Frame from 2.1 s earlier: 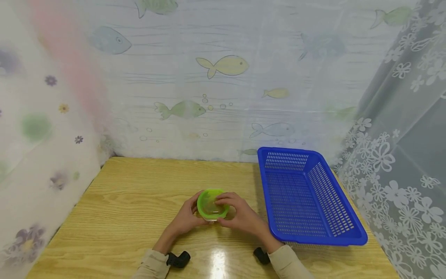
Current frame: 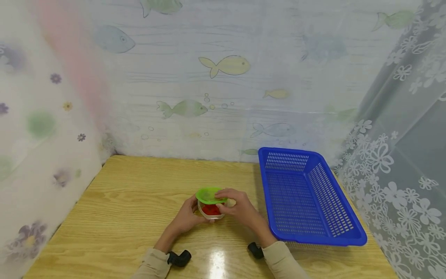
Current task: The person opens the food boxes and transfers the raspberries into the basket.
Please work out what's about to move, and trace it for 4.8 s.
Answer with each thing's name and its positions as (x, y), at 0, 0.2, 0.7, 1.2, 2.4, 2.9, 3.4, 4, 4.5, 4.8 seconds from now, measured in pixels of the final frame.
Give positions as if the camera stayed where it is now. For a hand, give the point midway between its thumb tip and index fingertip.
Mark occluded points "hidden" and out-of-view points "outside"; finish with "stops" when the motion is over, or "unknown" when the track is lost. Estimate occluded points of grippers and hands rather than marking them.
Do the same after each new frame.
green plastic lid: (212, 196) (211, 195) (210, 187) (214, 181) (224, 170) (221, 174) (219, 177) (218, 180) stops
right hand: (214, 202) (213, 202) (212, 191) (217, 180) (227, 171) (225, 170) (224, 170) (223, 172) stops

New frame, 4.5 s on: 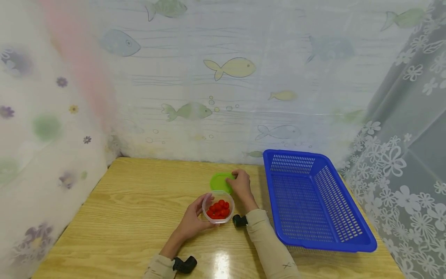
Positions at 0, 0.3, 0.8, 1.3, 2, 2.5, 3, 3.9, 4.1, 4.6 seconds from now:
right hand: (227, 176) (227, 177) (226, 176) (221, 175) (219, 181) (218, 192) (216, 197) (215, 201) (215, 202) (214, 204)

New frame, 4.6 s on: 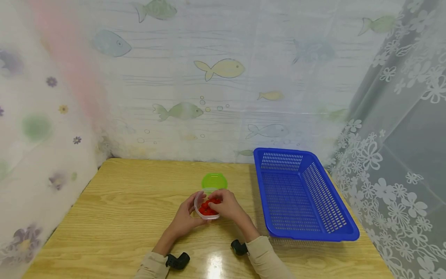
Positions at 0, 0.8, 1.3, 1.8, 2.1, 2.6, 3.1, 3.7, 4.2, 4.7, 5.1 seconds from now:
red raspberry: hidden hidden (213, 201) (212, 198) (212, 193) (214, 190) (218, 184) (251, 180) (277, 160) (284, 156) (287, 157)
right hand: (206, 202) (206, 205) (205, 204) (207, 199) (209, 194) (210, 191) (216, 184) (246, 180) (272, 160) (280, 155) (283, 155)

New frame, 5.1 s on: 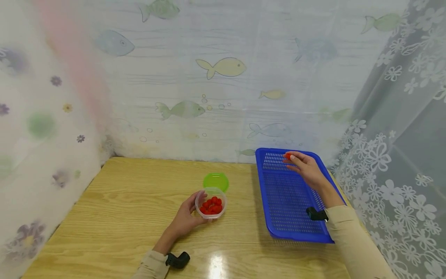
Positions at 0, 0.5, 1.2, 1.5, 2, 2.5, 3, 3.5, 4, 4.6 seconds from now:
red raspberry: (289, 156) (292, 159) (291, 183) stops
right hand: (285, 155) (289, 158) (291, 156) (288, 153) (278, 154) (256, 170) (227, 187) (220, 199) (214, 207) (213, 212)

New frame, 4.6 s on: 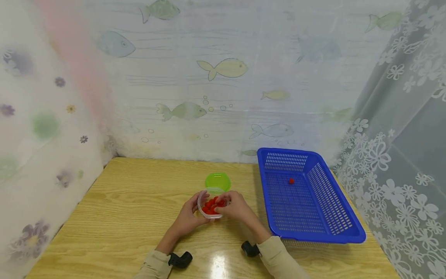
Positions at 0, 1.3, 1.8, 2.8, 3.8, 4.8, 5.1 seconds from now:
red raspberry: hidden (216, 202) (214, 197) (220, 184) (222, 176) (234, 167) (248, 163)
right hand: (214, 208) (210, 205) (211, 199) (218, 183) (220, 176) (231, 166) (245, 162)

